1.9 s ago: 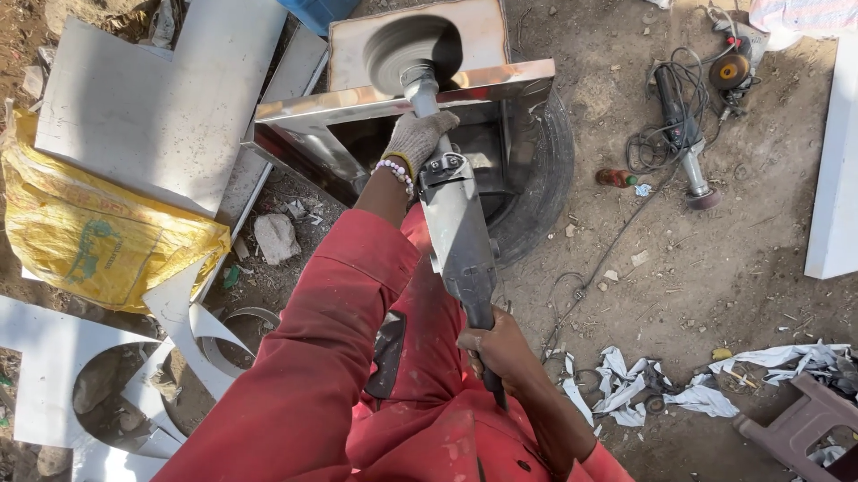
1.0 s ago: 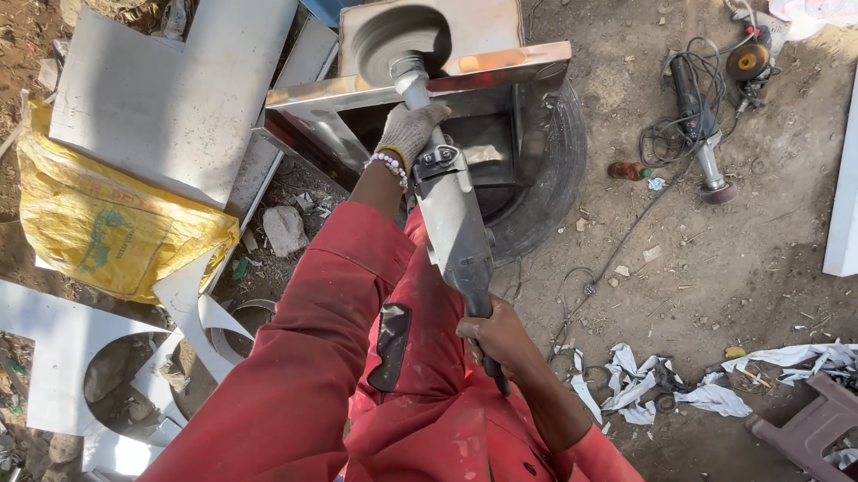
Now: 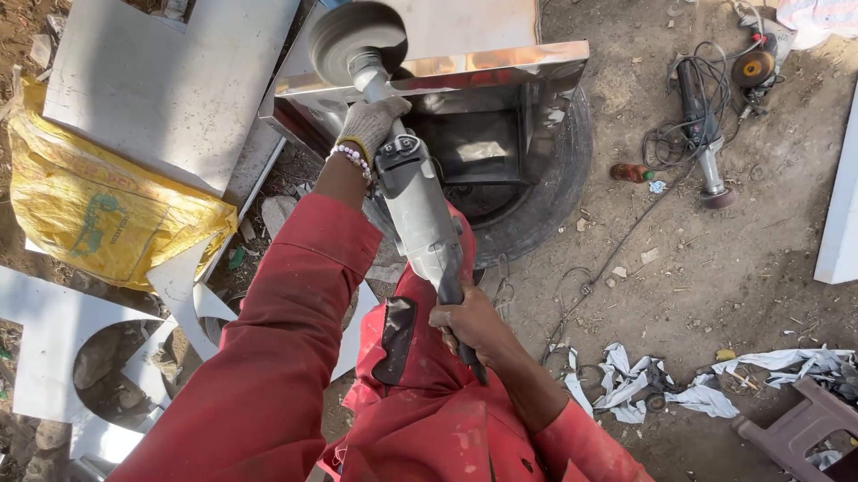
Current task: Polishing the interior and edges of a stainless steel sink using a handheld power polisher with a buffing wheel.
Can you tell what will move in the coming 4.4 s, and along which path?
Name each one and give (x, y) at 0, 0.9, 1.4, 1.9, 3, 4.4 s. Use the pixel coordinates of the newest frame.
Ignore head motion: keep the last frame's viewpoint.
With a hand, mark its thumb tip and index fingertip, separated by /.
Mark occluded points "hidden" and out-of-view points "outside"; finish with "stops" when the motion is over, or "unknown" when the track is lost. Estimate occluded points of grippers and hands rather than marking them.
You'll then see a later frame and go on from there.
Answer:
grey power polisher with black buffing wheel: (408, 178) (433, 170) (383, 174) (590, 175) (587, 186) (498, 271)
left hand: (410, 105)/(401, 109) (438, 97)/(434, 110) (383, 118)/(381, 111) (596, 97)/(590, 100) (600, 101)/(587, 110) (512, 222)/(493, 201)
right hand: (437, 323)/(449, 315) (445, 324)/(459, 310) (420, 313)/(423, 301) (559, 332)/(575, 326) (562, 345)/(577, 334) (490, 191)/(483, 180)

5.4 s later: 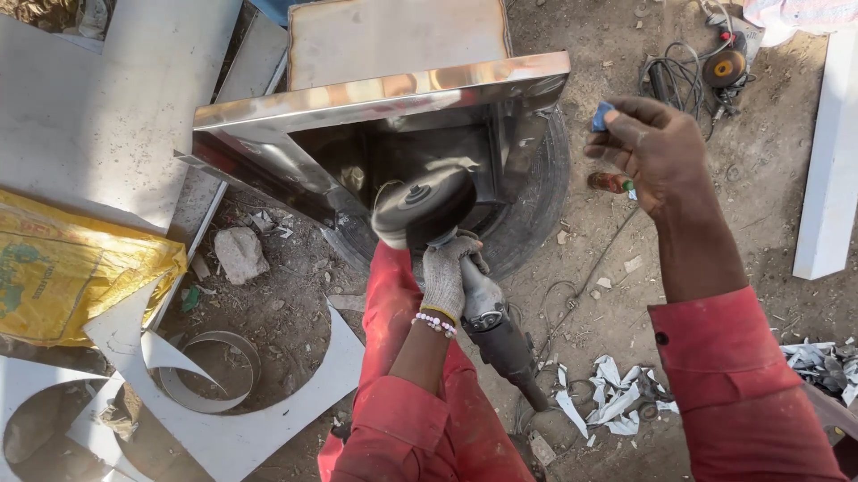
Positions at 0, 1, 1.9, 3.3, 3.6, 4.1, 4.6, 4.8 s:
grey power polisher with black buffing wheel: (480, 305) (479, 306) (474, 300) (463, 301) (522, 257) (565, 227) (476, 220) (553, 216)
small blue polishing compound block: (602, 116) (541, 81) (470, 96) hidden hidden hidden hidden hidden
left hand: (479, 242)/(475, 245) (485, 251)/(481, 269) (479, 246)/(467, 263) (434, 210)/(434, 219) (537, 158)/(521, 162) (586, 131)/(573, 133) (489, 129)/(475, 133) (565, 122)/(552, 127)
right hand: (606, 117)/(603, 107) (548, 70)/(553, 65) (478, 89)/(488, 77) (525, 410)/(539, 369) (522, 404)/(535, 408) (536, 372)/(549, 389) (490, 374)/(498, 365) (536, 370)/(546, 379)

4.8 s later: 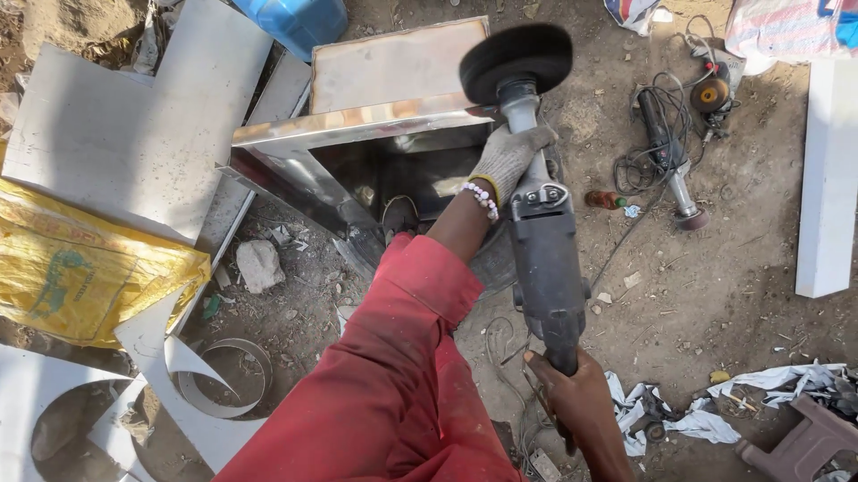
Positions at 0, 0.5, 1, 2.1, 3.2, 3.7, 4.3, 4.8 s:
grey power polisher with black buffing wheel: (543, 217) (561, 213) (525, 202) (311, 221) (403, 220) (530, 208) (533, 231) (473, 228)
left hand: (552, 136)/(542, 140) (586, 134)/(571, 134) (545, 121)/(538, 127) (304, 150)/(286, 159) (405, 148)/(397, 148) (537, 131)/(532, 136) (543, 157)/(530, 154) (479, 160)/(467, 159)
right hand: (528, 355)/(539, 366) (532, 352)/(541, 361) (521, 340)/(528, 331) (362, 340)/(380, 336) (419, 356)/(437, 354) (508, 346)/(526, 354) (520, 369)/(538, 383) (485, 364)/(495, 362)

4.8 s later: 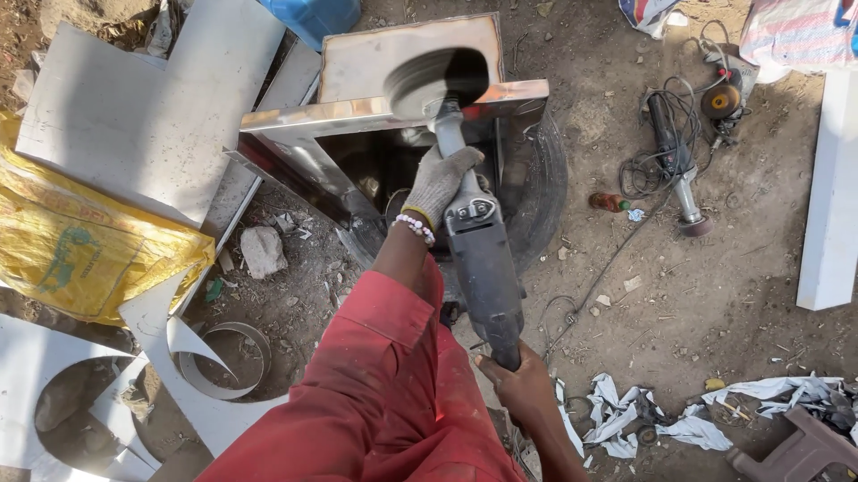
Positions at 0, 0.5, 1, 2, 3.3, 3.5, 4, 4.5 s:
grey power polisher with black buffing wheel: (473, 224) (470, 219) (297, 219) (406, 210) (365, 200) (464, 206) (491, 227) (346, 210)
left hand: (483, 156)/(471, 155) (473, 147)/(464, 148) (290, 155)/(279, 158) (417, 141)/(411, 146) (365, 136)/(354, 143) (466, 137)/(458, 141) (496, 150)/(490, 154) (337, 146)/(328, 152)
right hand: (479, 357)/(490, 356) (474, 353)/(487, 357) (342, 336)/(357, 332) (404, 367)/(426, 352) (395, 343)/(399, 332) (466, 359)/(479, 350) (480, 372)/(493, 361) (391, 338)/(390, 324)

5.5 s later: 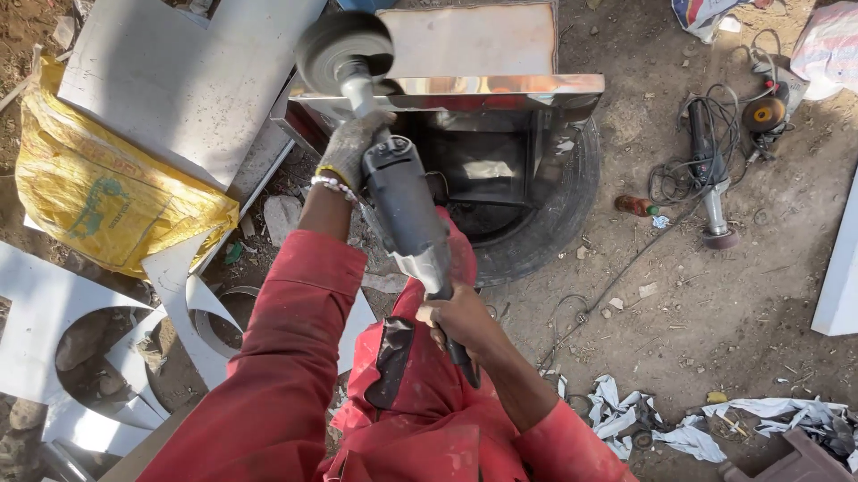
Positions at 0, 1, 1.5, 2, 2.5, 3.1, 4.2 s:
grey power polisher with black buffing wheel: (397, 183) (508, 194) (418, 181) (588, 201) (391, 160) (522, 215) (467, 213)
left hand: (402, 118)/(389, 124) (523, 126)/(514, 130) (424, 115)/(411, 121) (617, 125)/(588, 127) (398, 102)/(390, 105) (533, 149)/(525, 147) (477, 148)/(468, 148)
right hand: (423, 314)/(427, 311) (488, 344)/(500, 337) (442, 320)/(448, 310) (541, 347)/(550, 345) (406, 293)/(412, 288) (496, 360)/(506, 358) (479, 352)/(486, 344)

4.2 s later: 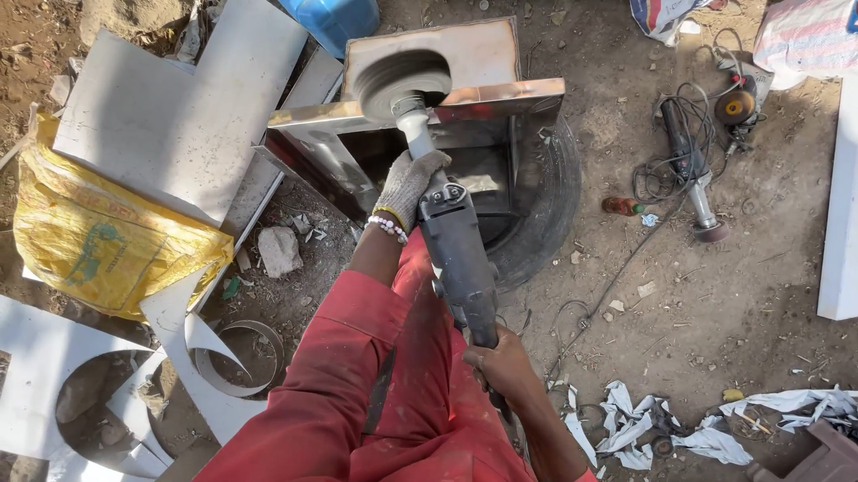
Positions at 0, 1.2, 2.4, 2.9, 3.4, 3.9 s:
grey power polisher with black buffing wheel: (448, 221) (543, 229) (513, 225) (386, 208) (588, 224) (570, 328)
left hand: (451, 157)/(442, 159) (563, 166)/(542, 157) (522, 173)/(510, 164) (385, 159)/(375, 161) (605, 166)/(587, 153) (588, 267)/(567, 252)
right hand: (473, 358)/(480, 350) (523, 341)/(530, 343) (508, 339)/(516, 337) (451, 320)/(452, 312) (544, 358)/(554, 354) (535, 435)/(549, 438)

